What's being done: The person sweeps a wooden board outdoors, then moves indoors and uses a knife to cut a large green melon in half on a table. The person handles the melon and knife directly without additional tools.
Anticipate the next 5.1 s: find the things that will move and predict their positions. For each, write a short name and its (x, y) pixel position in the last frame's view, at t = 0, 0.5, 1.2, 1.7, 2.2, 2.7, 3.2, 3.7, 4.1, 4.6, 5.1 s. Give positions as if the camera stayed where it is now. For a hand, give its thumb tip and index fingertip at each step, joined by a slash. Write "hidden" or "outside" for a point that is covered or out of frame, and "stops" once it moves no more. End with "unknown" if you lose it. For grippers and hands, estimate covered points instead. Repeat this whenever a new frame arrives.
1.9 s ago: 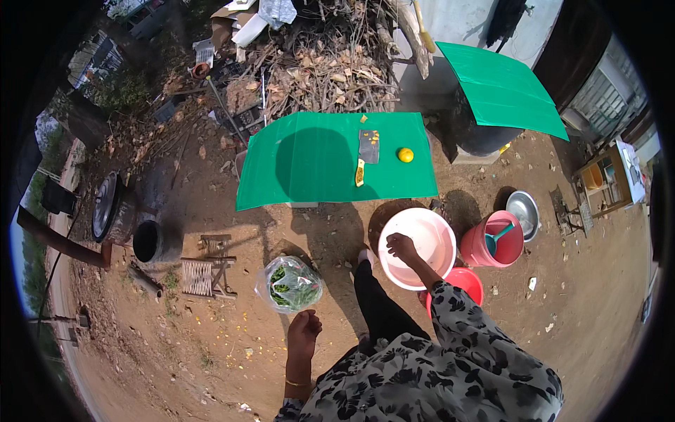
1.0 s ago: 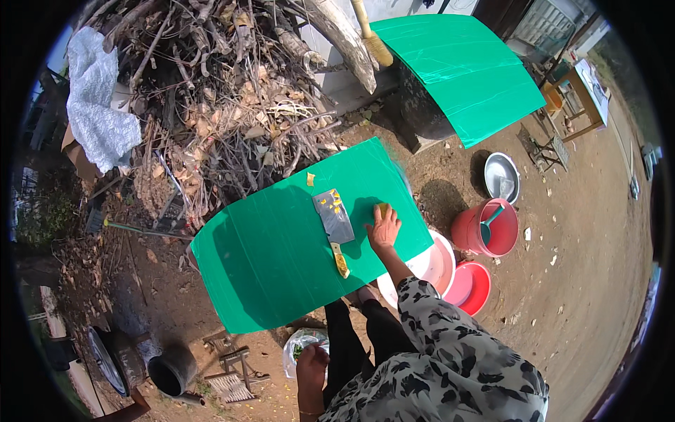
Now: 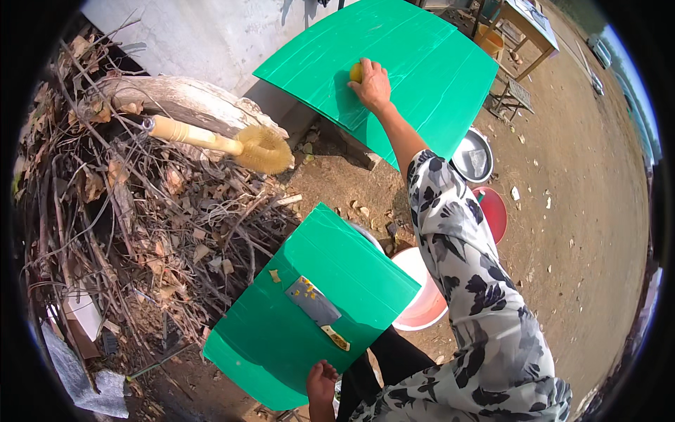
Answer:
steel cleaver with yellow handle: (316, 306) (316, 306) (318, 306) (325, 301) (339, 302) (342, 315) (343, 330) (383, 325) (454, 339) (456, 341) (411, 346)
folding green plastic sheet: (308, 308) (308, 308) (308, 308) (308, 313) (294, 326) (240, 375) (210, 320) (199, 352) (211, 411) outside outside
left hand: (317, 366)/(321, 362) (326, 341)/(322, 339) (330, 328)/(334, 331) (306, 383)/(305, 389) (291, 398)/(293, 391) (208, 408)/(206, 399) (152, 349)/(158, 360) (157, 402)/(156, 398) outside outside outside
right hand: (351, 85)/(361, 61) (354, 201)/(361, 180) (336, 335)/(338, 330) (348, 330)/(349, 320) (361, 330)/(367, 326) (359, 353)/(370, 352) (358, 366)/(367, 366) (386, 361)/(395, 362) (442, 367)/(448, 367) (437, 361)/(437, 359) (397, 367)/(405, 362)

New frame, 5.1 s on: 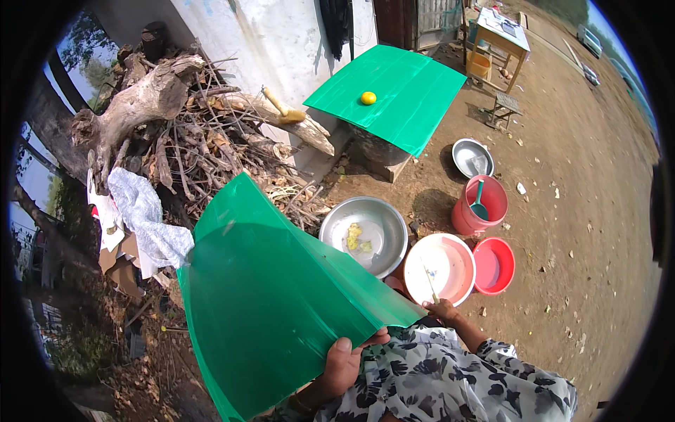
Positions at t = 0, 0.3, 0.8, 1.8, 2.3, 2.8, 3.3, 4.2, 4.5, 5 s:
steel cleaver with yellow handle: (431, 285) hidden hidden (423, 266) (420, 240) (359, 236) stops
folding green plastic sheet: (280, 295) (303, 277) (409, 205) (363, 218) (367, 238) stops
deep steel mixing bowl: (307, 320) (307, 320) (307, 320) (307, 320) (307, 320) (307, 320) (307, 320) (308, 329) (322, 305) (397, 138)
straw hand brush: (269, 357) (269, 357) (269, 357) (269, 357) (269, 357) (269, 357) (266, 328) (245, 343) (252, 319) (310, 222)
left hand: (342, 341)/(370, 321) (406, 341)/(426, 325) (466, 318)/(468, 319) (387, 292)/(386, 292) (376, 294)/(378, 301) (367, 308)/(369, 314) (310, 363)/(293, 369) (304, 378)/(300, 377) (303, 367)/(296, 362) (335, 305)/(328, 299)
right hand: (422, 304)/(430, 309) (425, 295)/(421, 303) (461, 300)/(450, 303) (421, 280)/(422, 284) (431, 272)/(439, 271) (381, 256)/(382, 245) (337, 305)/(334, 302) (330, 313)/(335, 316) (349, 288)/(354, 293) (414, 152)/(415, 150)

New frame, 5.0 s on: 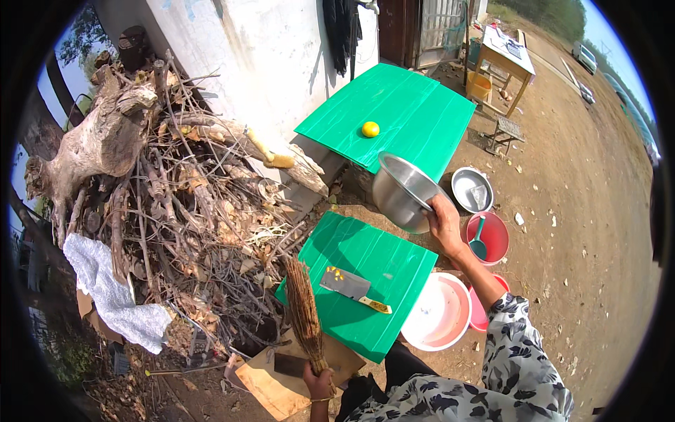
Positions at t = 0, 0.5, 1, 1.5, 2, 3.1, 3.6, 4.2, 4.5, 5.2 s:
deep steel mixing bowl: (409, 193) (415, 121) (406, 112) stops
straw hand brush: (305, 316) (300, 319) (318, 273) (392, 140) (407, 121) hidden hidden hidden hidden hidden
dark iron cleaver: (291, 366) (291, 366) (291, 366) (291, 366) (291, 366) (291, 395) outside (284, 420) outside outside
left hand: (329, 369)/(320, 362) (337, 361)/(327, 352) (355, 313)/(345, 305) (405, 241)/(385, 222) (352, 356)/(347, 354) (327, 409)/(325, 410) outside outside outside outside
right hand: (427, 211)/(429, 209) (411, 135)/(409, 133) (387, 143)/(389, 123) (392, 168)/(393, 165) (418, 108)/(409, 114) (336, 375)/(331, 370) (282, 374)/(273, 362) (312, 370)/(305, 357) (296, 405)/(286, 395) (299, 413)/(287, 409)

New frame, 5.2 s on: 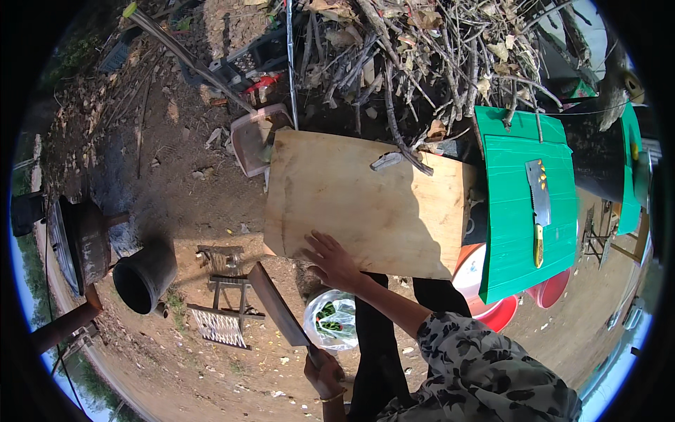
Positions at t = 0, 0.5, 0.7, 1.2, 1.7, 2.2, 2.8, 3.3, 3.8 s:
dark iron cleaver: (280, 307) (295, 299) (292, 295) (275, 294) (294, 300) (299, 297) (295, 317) (302, 299) (310, 294)
long curved dark stick: (393, 127) (393, 127) (393, 127) (393, 127) (393, 127) (393, 127) (393, 127) (390, 104) (349, 128)
stick with pale broken end: (387, 161) (387, 161) (384, 159) (328, 120) hidden hidden hidden hidden hidden
left hand: (331, 363)/(326, 357) (336, 356)/(331, 351) (336, 353)/(331, 346) (334, 348)/(330, 348) (353, 351)/(351, 350) (364, 350)/(360, 347) (355, 355)/(352, 352) (357, 345)/(353, 343) (361, 344)/(359, 341)
right hand: (310, 267)/(303, 250) (348, 203)/(348, 194) (393, 144)/(387, 146) (333, 113)/(333, 111) (336, 133)/(340, 127) (344, 140)/(347, 133) (368, 133)/(374, 134) (391, 130)/(399, 125) (344, 115)/(344, 125)

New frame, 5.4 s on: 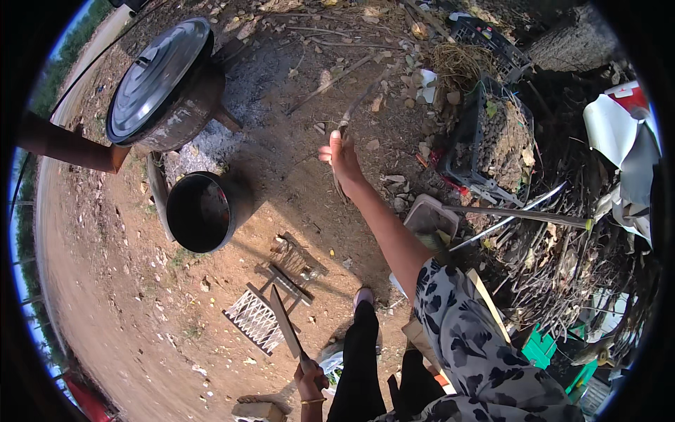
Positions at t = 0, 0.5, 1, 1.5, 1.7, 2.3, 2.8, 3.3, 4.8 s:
dark iron cleaver: (286, 323) (343, 313) (452, 354) (449, 403) (430, 412) (432, 409) (434, 409) (435, 410) (470, 385)
left hand: (317, 370)/(315, 366) (354, 372)/(351, 370) (427, 401)/(424, 389) (461, 367)/(473, 363) (466, 373)/(475, 376) (495, 302)/(500, 295) (497, 307)/(506, 299) (498, 305)/(498, 301) (451, 392)/(441, 391)
right hand: (340, 191)/(344, 195) (375, 324)/(374, 318) (439, 378)/(436, 378) (439, 421)/outside outside outside outside outside (453, 413)/(463, 405)

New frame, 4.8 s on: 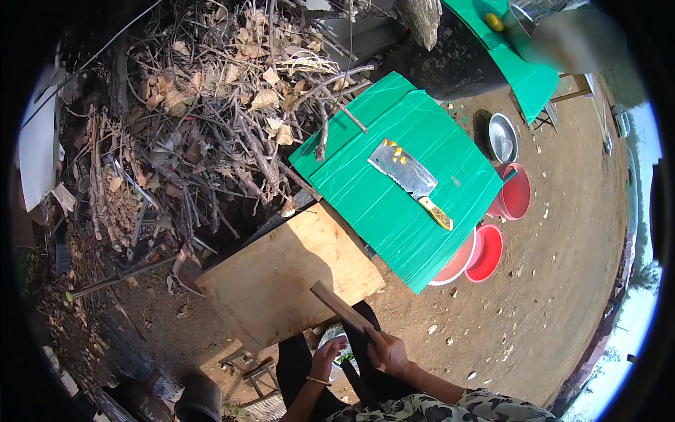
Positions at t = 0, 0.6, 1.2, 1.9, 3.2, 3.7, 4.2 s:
straw hand brush: hidden (564, 47) (543, 44) (340, 293) (296, 304) (397, 328) (234, 418)
dark iron cleaver: (341, 308) (313, 323) (274, 359) (250, 372) (232, 402) (226, 397) (217, 404)
left hand: (331, 341)/(339, 337) (310, 343)/(320, 342) (272, 381)/(278, 383) (250, 394)/(256, 398) (231, 421)/outside (225, 415)/(230, 419) (226, 421)/(223, 418)
right hand: (369, 347)/(369, 328) (389, 311)/(383, 301) (550, 50)/(537, 54) (358, 328)/(367, 312) (306, 332)/(317, 324) (374, 340)/(384, 336) (305, 414)/(298, 403)

